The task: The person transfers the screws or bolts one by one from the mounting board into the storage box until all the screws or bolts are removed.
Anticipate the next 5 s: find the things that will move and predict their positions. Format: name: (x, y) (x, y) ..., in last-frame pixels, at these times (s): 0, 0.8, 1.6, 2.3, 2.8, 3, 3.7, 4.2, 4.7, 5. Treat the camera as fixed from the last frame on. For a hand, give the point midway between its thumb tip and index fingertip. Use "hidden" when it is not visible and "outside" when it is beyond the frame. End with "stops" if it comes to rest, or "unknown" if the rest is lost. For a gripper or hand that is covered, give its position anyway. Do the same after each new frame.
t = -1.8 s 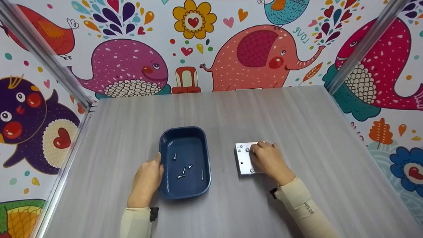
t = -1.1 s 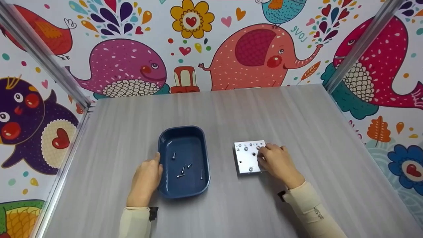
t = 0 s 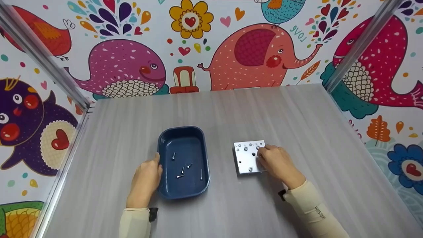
small silver screw: (258, 155) (253, 153) (202, 146) hidden hidden hidden (187, 175) stops
right hand: (260, 160) (254, 156) (204, 148) (177, 172) (180, 175) (181, 170) (210, 163) (238, 157) (249, 145) (249, 146)

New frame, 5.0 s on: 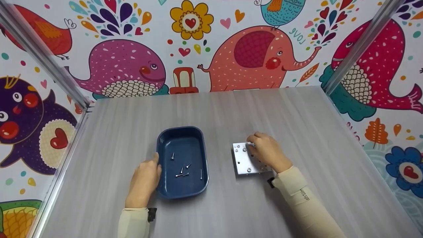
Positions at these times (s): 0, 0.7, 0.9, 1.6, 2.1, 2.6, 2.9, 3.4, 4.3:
small silver screw: (249, 145) (249, 145) (249, 145) (250, 144) (251, 144) (242, 142) (231, 139) (207, 136) (165, 144)
right hand: (248, 147) (250, 148) (250, 148) (251, 145) (252, 143) (243, 141) (232, 139) (209, 135) (168, 146)

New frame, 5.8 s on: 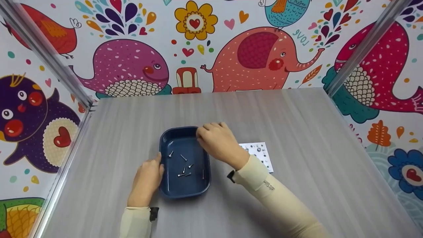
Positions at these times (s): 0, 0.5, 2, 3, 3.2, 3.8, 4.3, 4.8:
small silver screw: hidden hidden (241, 146) (242, 146) (243, 145) (232, 139) (213, 140) (197, 150)
right hand: (197, 141) (220, 140) (241, 149) unknown

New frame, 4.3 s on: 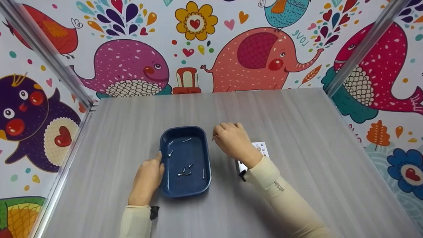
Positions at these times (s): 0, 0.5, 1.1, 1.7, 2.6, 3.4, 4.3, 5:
small silver screw: (213, 138) (197, 147) (189, 162) (176, 184) stops
right hand: (215, 139) (199, 147) (191, 158) (200, 154) (236, 148) (238, 151) (240, 152) (242, 148)

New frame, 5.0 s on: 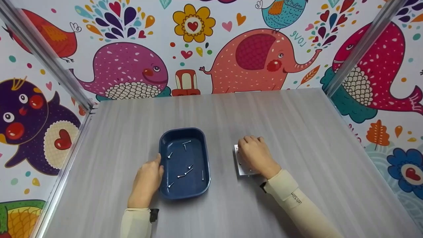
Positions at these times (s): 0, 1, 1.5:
small silver screw: (238, 151) (222, 148) (198, 163)
right hand: (241, 149) (223, 149) (199, 161)

